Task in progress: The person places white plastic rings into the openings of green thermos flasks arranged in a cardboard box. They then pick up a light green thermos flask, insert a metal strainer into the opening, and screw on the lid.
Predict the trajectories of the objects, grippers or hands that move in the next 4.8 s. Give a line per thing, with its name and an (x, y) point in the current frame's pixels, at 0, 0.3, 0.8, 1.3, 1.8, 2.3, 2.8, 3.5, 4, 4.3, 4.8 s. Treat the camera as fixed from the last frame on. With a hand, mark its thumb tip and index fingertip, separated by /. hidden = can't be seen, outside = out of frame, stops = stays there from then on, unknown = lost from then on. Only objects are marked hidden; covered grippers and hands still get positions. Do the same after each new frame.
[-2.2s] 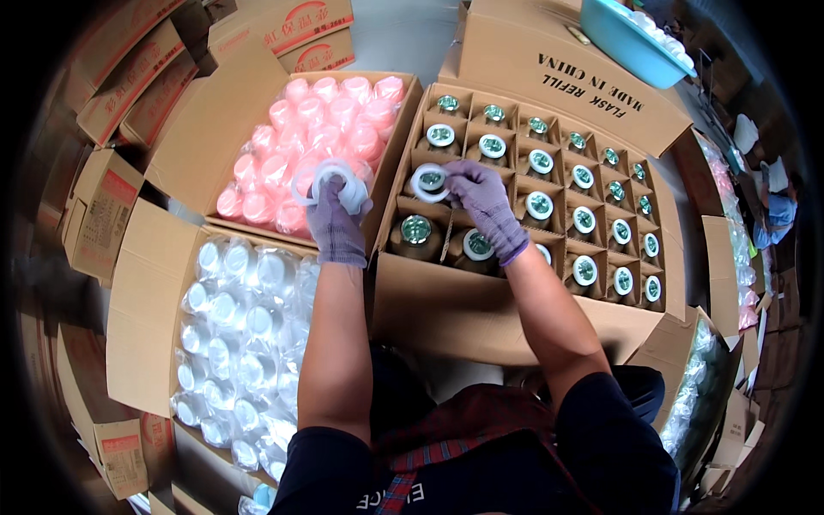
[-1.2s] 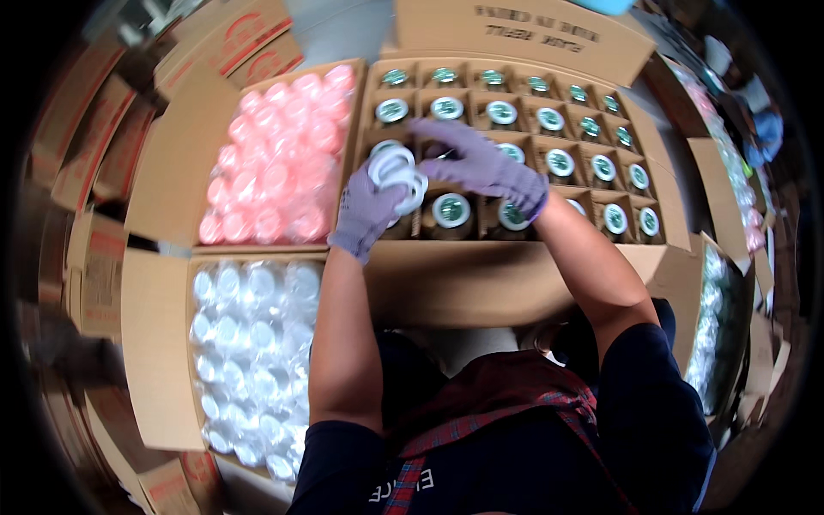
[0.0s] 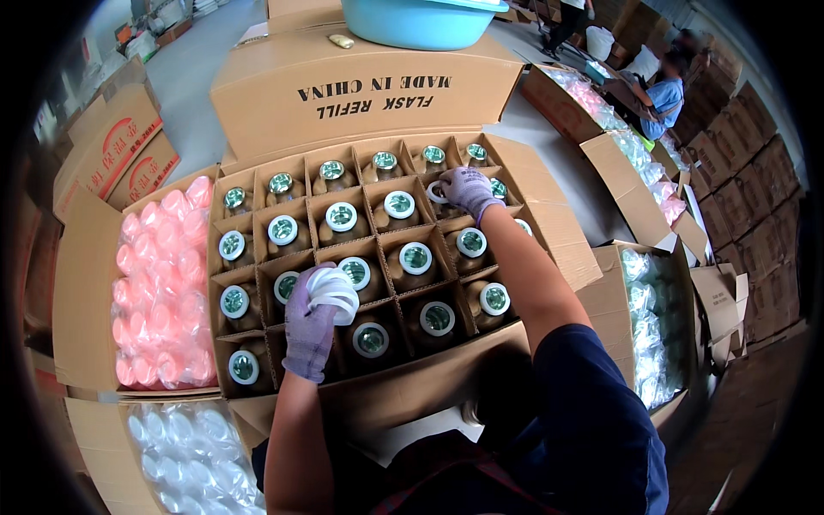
stack of white plastic rings: (335, 295) (316, 292) (334, 299) (401, 351) (455, 283) (390, 270) (394, 259) (389, 259) (390, 256) (396, 257) (397, 257)
white plastic ring: hidden hidden hidden hidden (516, 258) (514, 189) (493, 191) stops
white plastic ring: hidden hidden hidden hidden hidden hidden hidden (413, 189) (475, 156) stops
left hand: (331, 302)/(331, 268) (313, 300)/(303, 259) (324, 293)/(327, 271) (394, 317)/(409, 298) (447, 269)/(458, 249) (388, 265)/(383, 231) (388, 248)/(387, 226) (389, 240)/(380, 218) (390, 249)/(378, 220) (399, 250)/(388, 221) (399, 251)/(389, 221)
right hand: (442, 183)/(445, 180) (459, 191)/(459, 187) (446, 206)/(443, 189) (422, 332)/(417, 326) (518, 249)/(510, 235) (521, 182)/(520, 175) (498, 190)/(498, 186) (422, 188)/(415, 187) (478, 149)/(481, 150) (483, 154)/(486, 154) (475, 154)/(474, 148)

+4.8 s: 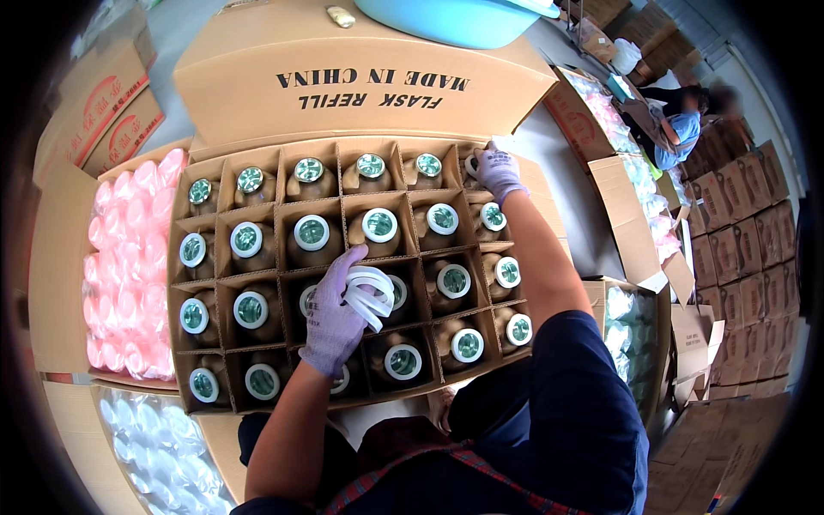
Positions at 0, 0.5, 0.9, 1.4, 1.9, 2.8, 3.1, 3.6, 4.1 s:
stack of white plastic rings: (368, 296) (361, 287) (368, 288) (365, 285) (370, 285) (373, 285) (372, 286) (360, 276) (353, 272)
white plastic ring: hidden hidden hidden hidden hidden hidden hidden (355, 248) (385, 155)
left hand: (370, 289)/(364, 252) (362, 277)/(348, 237) (366, 289)/(360, 247) (361, 280)/(355, 246) (367, 279)/(359, 244) (369, 274)/(360, 243) (366, 276)/(360, 242) (357, 266)/(345, 229) (353, 251)/(348, 239)
right hand: (476, 164)/(476, 156) (394, 211)/(388, 197) (439, 153)/(437, 153) (444, 160)/(447, 159) (437, 166)/(444, 153) (438, 178)/(432, 164) (431, 177)/(423, 154) (404, 183)/(419, 146) (383, 153)/(386, 143)

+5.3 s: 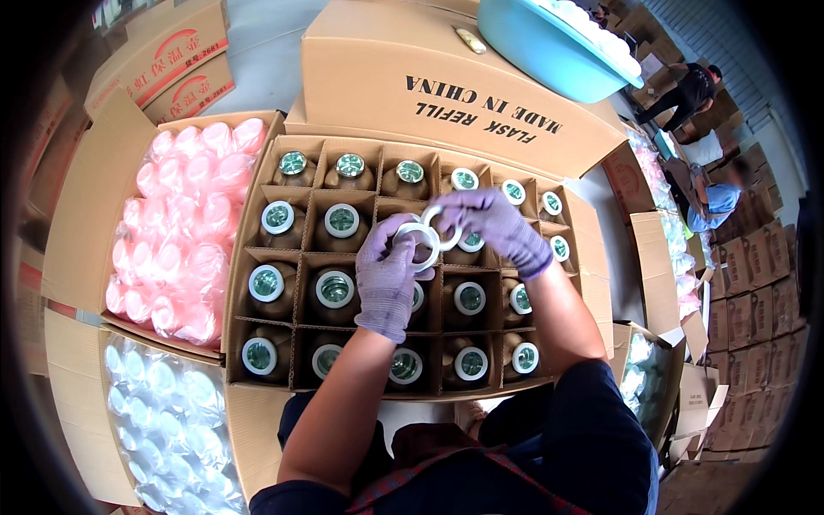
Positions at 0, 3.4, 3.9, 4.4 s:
left hand: (411, 236)/(412, 217) outside outside outside
right hand: (451, 221)/(433, 208) (482, 365)/(485, 353) (498, 365)/(493, 351) (496, 369)/(493, 352)

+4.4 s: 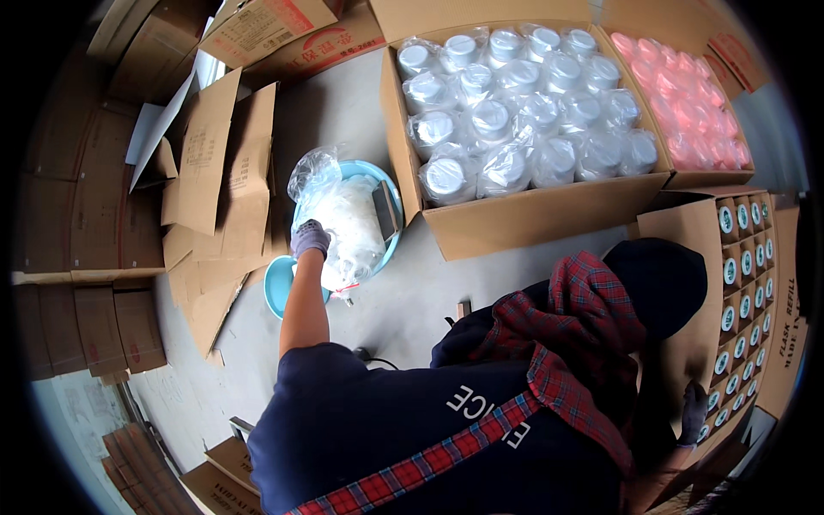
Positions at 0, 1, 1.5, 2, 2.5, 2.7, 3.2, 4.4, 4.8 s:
white plastic ring: hidden (758, 301) (756, 206) (757, 202) (764, 207) stops
light green thermos flask: hidden hidden hidden hidden hidden hidden hidden outside (517, 497)
left hand: (327, 230)/(319, 231) (681, 397)/(676, 387) (686, 362)/(684, 358) (697, 350)/(689, 342) (704, 368)/(707, 356) (710, 367)/(720, 360) (700, 362)/(712, 364) (672, 430)/(681, 438) (668, 430)/(675, 427)
right hand: (690, 388)/(694, 381) (765, 295)/(763, 296) (756, 206)/(756, 206) (750, 200)/(750, 192) (727, 398)/(729, 398) (604, 441)/(594, 446) (568, 425)/(555, 424) (576, 500)/(571, 505) (596, 463)/(591, 465)

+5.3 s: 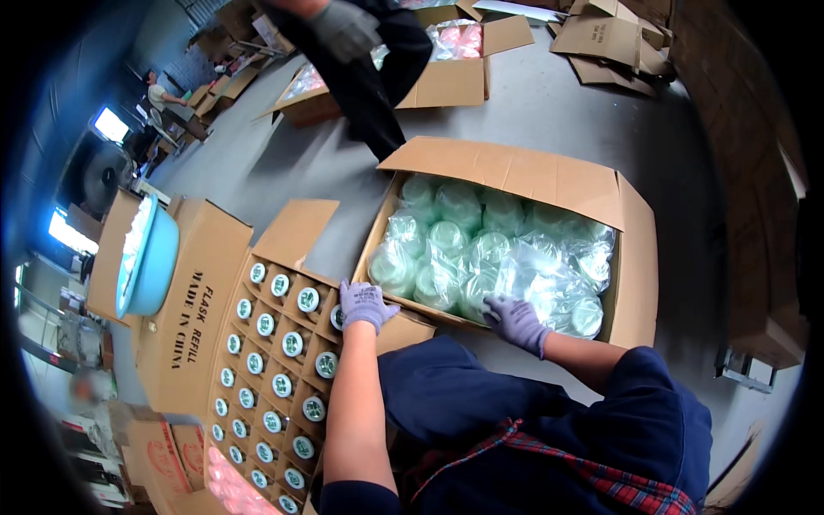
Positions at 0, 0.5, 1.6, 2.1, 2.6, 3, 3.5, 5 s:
cardboard box of green flasks: (492, 255) (481, 252) (486, 242) (494, 247) (478, 243) (461, 231) (444, 225) (444, 225)
clear plastic bag: hidden hidden hidden hidden (515, 287) (515, 287) (479, 258) outside
light green thermos flask: (585, 318) (585, 321) hidden (588, 331) (561, 327) (522, 300) (516, 303) hidden
left hand: (397, 306)/(376, 294) (395, 298)/(376, 295) (392, 299)/(383, 305) (392, 294)/(385, 300) (397, 301)/(390, 306) (397, 300)/(388, 305) (399, 299)/(389, 304) outside
right hand: (491, 312)/(491, 303) (536, 234)/(543, 203) (529, 147)/(544, 157) (632, 240)/(644, 231) (586, 309)/(580, 305) (550, 287)/(550, 282) (514, 226)/(512, 218) outside

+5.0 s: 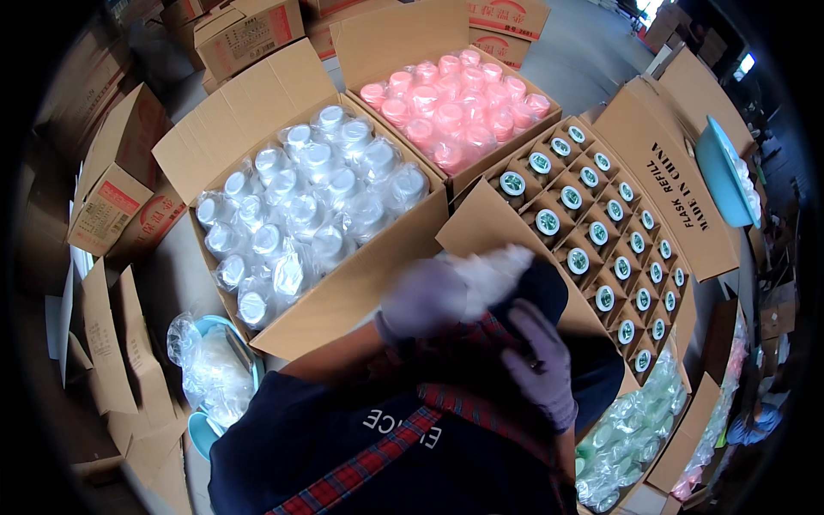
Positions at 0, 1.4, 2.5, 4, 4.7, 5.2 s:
light green thermos flask: hidden (554, 456) (547, 462) (532, 358) (548, 353) (574, 350)
light green cup lid: hidden hidden hidden (554, 479) (684, 304) (684, 304)
left hand: (452, 298)/(459, 278) (443, 183)/(446, 172) (467, 210)/(466, 198) (564, 325)/(574, 310) (569, 285)/(580, 275) (612, 309)/(620, 305)
right hand: (520, 356)/(521, 327) (573, 456)/(576, 462) (576, 451)/(575, 454) (543, 484)/(568, 463) (608, 327)/(640, 295) (606, 370)/(622, 343)

